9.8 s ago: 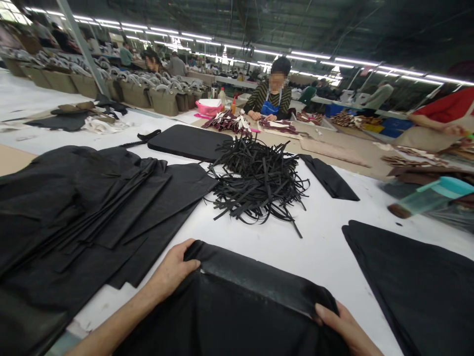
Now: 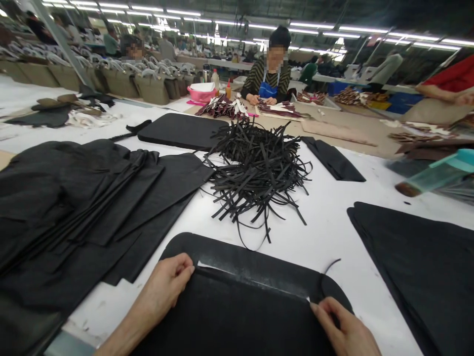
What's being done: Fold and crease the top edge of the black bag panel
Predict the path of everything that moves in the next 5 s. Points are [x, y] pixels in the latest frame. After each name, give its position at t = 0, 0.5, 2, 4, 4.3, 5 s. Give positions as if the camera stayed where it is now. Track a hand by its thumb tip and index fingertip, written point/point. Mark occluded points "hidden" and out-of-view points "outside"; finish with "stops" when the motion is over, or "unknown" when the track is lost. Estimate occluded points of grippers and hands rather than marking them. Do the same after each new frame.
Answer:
thin black strip: [324, 294] [322, 295] [323, 290] hidden [248, 289] [229, 260]
left hand: [194, 266]/[189, 278] [192, 265]/[189, 276] [192, 288]/[216, 270] [182, 292]/[206, 282] [194, 269]/[198, 276] [184, 252]/[192, 253]

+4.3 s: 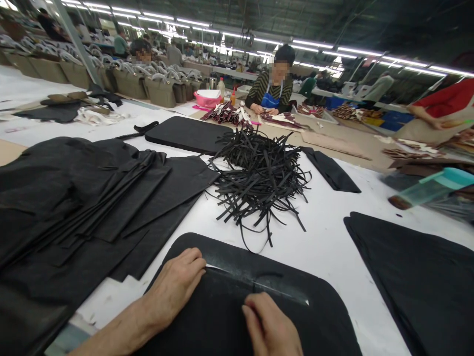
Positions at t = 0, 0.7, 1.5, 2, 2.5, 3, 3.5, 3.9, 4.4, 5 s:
thin black strip: [253, 290] [233, 262] [233, 262] [233, 262] [259, 274] [207, 280] [207, 278] [208, 278] [278, 299] [268, 293]
left hand: [201, 268]/[204, 276] [191, 251]/[198, 253] [190, 254]/[199, 256] [195, 266]/[200, 273] [194, 266]/[198, 274] [190, 271]/[199, 276] [197, 268]/[198, 269] [205, 263]/[204, 262] [199, 262]/[203, 263] [195, 266]/[202, 266]
right hand: [241, 301]/[237, 310] [225, 279]/[219, 278] [224, 277]/[220, 278] [229, 284]/[221, 284] [252, 291]/[244, 294] [203, 310]/[194, 301] [201, 309]/[194, 293] [202, 308]/[194, 293] [290, 328]/[264, 295] [279, 327]/[255, 291]

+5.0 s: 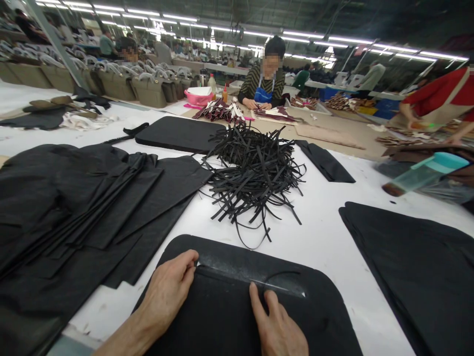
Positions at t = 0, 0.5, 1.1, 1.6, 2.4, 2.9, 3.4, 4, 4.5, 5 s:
thin black strip: [264, 288] [264, 288] [265, 287] [263, 286] [266, 284] [259, 289] [252, 295] [256, 273] [253, 273] [251, 274]
left hand: [190, 267]/[197, 267] [189, 268]/[196, 266] [191, 276]/[205, 273] [200, 295]/[234, 278] [163, 281]/[187, 268] unknown

